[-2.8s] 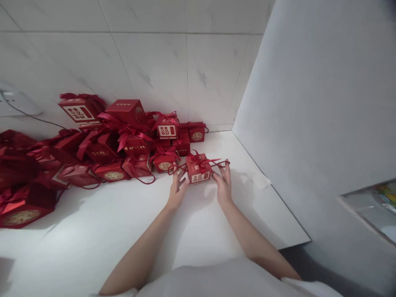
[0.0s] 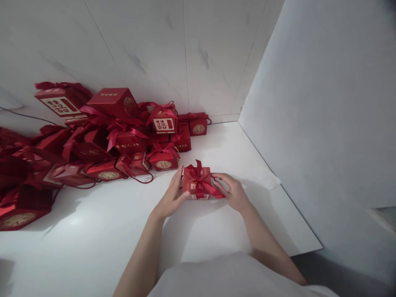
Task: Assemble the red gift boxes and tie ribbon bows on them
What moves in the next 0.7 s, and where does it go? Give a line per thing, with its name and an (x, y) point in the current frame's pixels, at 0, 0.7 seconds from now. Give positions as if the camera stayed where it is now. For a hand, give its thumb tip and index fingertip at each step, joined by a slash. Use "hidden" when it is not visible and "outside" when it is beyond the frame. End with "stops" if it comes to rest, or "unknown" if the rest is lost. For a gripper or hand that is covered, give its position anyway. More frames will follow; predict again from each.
left hand: (190, 192)/(184, 167) (197, 198)/(171, 166)
right hand: (216, 184)/(211, 176) (211, 194)/(209, 173)

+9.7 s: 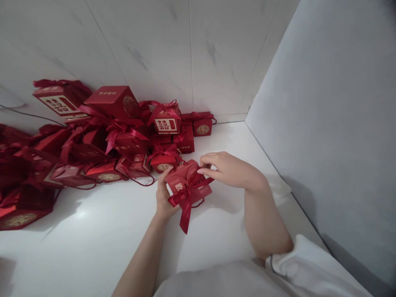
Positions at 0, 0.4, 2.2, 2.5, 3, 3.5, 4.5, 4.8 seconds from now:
right hand: (200, 169)/(211, 176) (200, 166)/(206, 171) (198, 169)/(192, 172) (198, 160)/(197, 156) (205, 159)/(196, 156) (196, 175)/(199, 149) (199, 172)/(197, 146) (197, 167)/(195, 140)

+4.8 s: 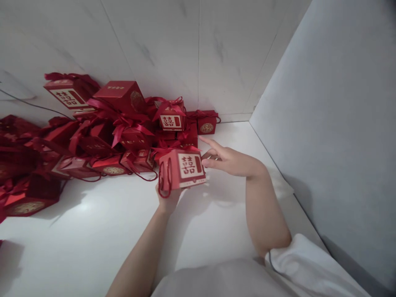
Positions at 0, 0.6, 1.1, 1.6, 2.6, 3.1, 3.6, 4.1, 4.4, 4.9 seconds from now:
red gift box with red cord handles: (187, 175) (180, 169) (168, 188) (170, 189) hidden hidden hidden hidden hidden hidden
red gift box with gold cord handles: (163, 155) (163, 155) (163, 155) (163, 155) (163, 155) (163, 155) (163, 155) (171, 160) (175, 164) (175, 168)
right hand: (201, 163)/(200, 137) (204, 165)/(194, 147) (216, 159)/(209, 150) (213, 170)/(206, 157) (209, 174)/(206, 163) (210, 173)/(206, 163) (210, 170)/(207, 160) (210, 164)/(208, 155) (209, 163)/(207, 155) (182, 166)/(176, 162)

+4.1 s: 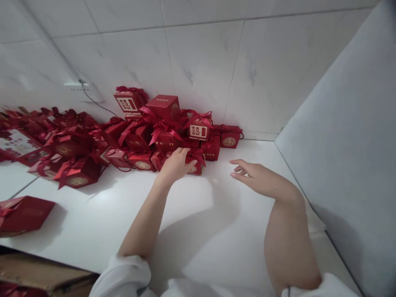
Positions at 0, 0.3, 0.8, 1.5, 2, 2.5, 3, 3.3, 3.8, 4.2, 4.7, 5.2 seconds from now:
red gift box with gold cord handles: (194, 163) (198, 167) (197, 171) (198, 176) (205, 183) (205, 184) (207, 184) (205, 184) stops
left hand: (196, 160)/(191, 148) (197, 169)/(193, 152) (189, 163)/(189, 163) (190, 171)/(187, 169) (197, 173)/(200, 163) (196, 176)/(195, 178) (194, 178)/(193, 178) (193, 177)/(193, 179) (195, 174)/(192, 177) (193, 169)/(196, 170) (208, 183)/(206, 181) (196, 175)/(196, 175)
right hand: (233, 172)/(231, 163) (232, 170)/(230, 163) (205, 168)/(200, 164) (202, 183)/(198, 177) (216, 191)/(210, 185) (214, 192)/(210, 185) (220, 179)/(217, 179) (200, 189)/(194, 189) (225, 191)/(222, 193) (224, 184)/(214, 182) (219, 176)/(220, 178) (217, 175)/(213, 176)

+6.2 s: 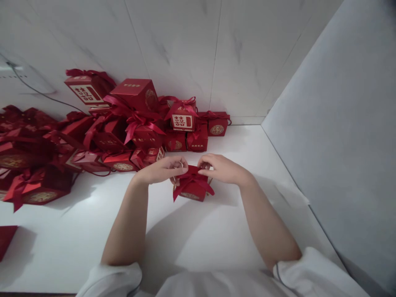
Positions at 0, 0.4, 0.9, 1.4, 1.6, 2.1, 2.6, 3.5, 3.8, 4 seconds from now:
left hand: (187, 170)/(187, 172) (188, 173)/(184, 176) (189, 175)/(183, 178) (190, 172)/(181, 177) (192, 175)/(187, 177) (191, 175)/(186, 179) (193, 172)/(187, 175) (181, 180)/(184, 181) (187, 178)/(187, 180) (192, 177)/(190, 179)
right hand: (202, 171)/(201, 171) (201, 170)/(215, 180) (204, 172)/(215, 178) (206, 178)/(216, 183) (205, 175)/(216, 180) (205, 170)/(215, 177) (202, 167)/(212, 175) (181, 191)/(173, 191) (195, 188)/(194, 192) (210, 187)/(210, 191)

